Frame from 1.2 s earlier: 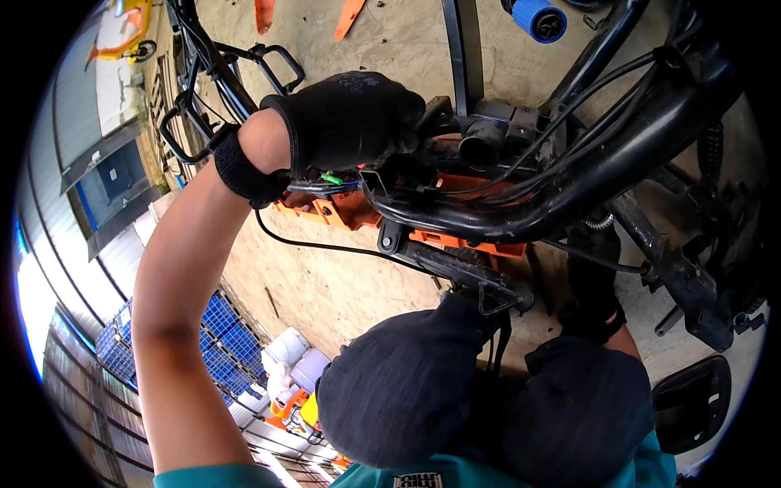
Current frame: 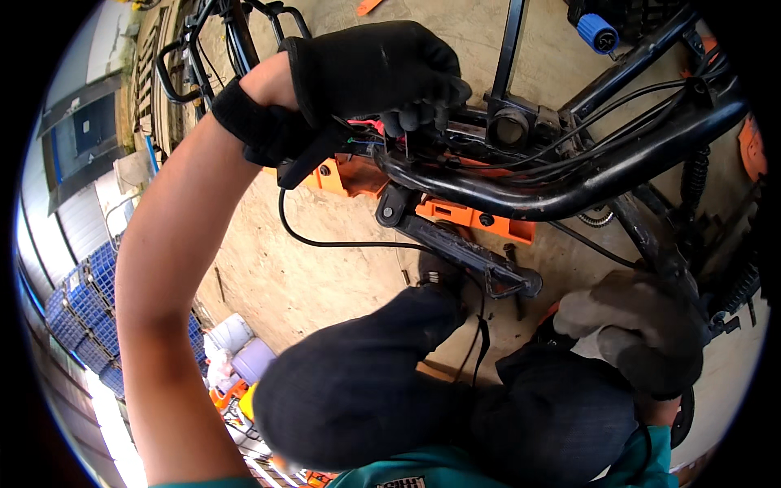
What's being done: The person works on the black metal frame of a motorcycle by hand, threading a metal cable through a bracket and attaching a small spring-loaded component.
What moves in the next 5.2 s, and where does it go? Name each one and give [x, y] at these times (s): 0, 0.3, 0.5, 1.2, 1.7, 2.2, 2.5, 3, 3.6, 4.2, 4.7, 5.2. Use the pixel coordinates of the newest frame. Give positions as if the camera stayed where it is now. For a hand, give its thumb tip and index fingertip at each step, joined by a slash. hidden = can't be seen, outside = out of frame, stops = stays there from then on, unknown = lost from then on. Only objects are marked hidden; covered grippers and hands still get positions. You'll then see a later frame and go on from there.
left hand: [446, 91]/[448, 101] [434, 110]/[451, 112] [441, 102]/[431, 110] [386, 119]/[409, 101] [379, 132]/[415, 99] [379, 133]/[398, 123] [384, 128]/[402, 122] [372, 122]/[400, 108] [378, 98]/[404, 97] [367, 139]/[385, 135] [398, 115]/[403, 121] [395, 117]/[408, 119]
right hand: [614, 332]/[586, 286] [512, 132]/[513, 101] [457, 122]/[467, 110] [457, 132]/[470, 137] [447, 110]/[455, 115] [462, 129]/[457, 101] [463, 134]/[477, 133] [446, 137]/[459, 145] [446, 132]/[450, 136] [437, 152]/[455, 151] [449, 140]/[472, 137] [439, 139]/[461, 137]

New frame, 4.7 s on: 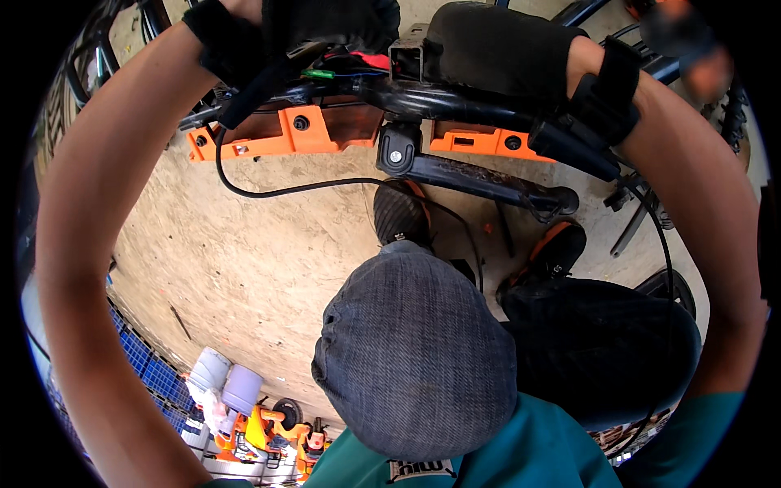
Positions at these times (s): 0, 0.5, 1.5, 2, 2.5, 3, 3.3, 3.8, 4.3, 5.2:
metal cable with coiled spring sheath: hidden hidden [563, 109] [564, 109] [557, 95] [548, 91] [532, 87] [544, 86] [528, 79] [514, 68]
left hand: [381, 42]/[384, 51] [384, 40]/[396, 43] [319, 40]/[346, 32] [351, 44]/[362, 52] [301, 29]/[328, 34] [290, 39]/[339, 51] [293, 28]/[321, 32] [268, 35]/[282, 38] [259, 40]/[284, 41] [263, 37]/[275, 34]
right hand: [450, 62]/[463, 62] [433, 65]/[448, 64] [570, 135]/[544, 125] [550, 111]/[529, 112] [527, 97]/[524, 97] [529, 105]/[530, 101] [577, 112]/[564, 101] [558, 117]/[549, 105] [549, 112]/[538, 100] [532, 91]/[534, 77]

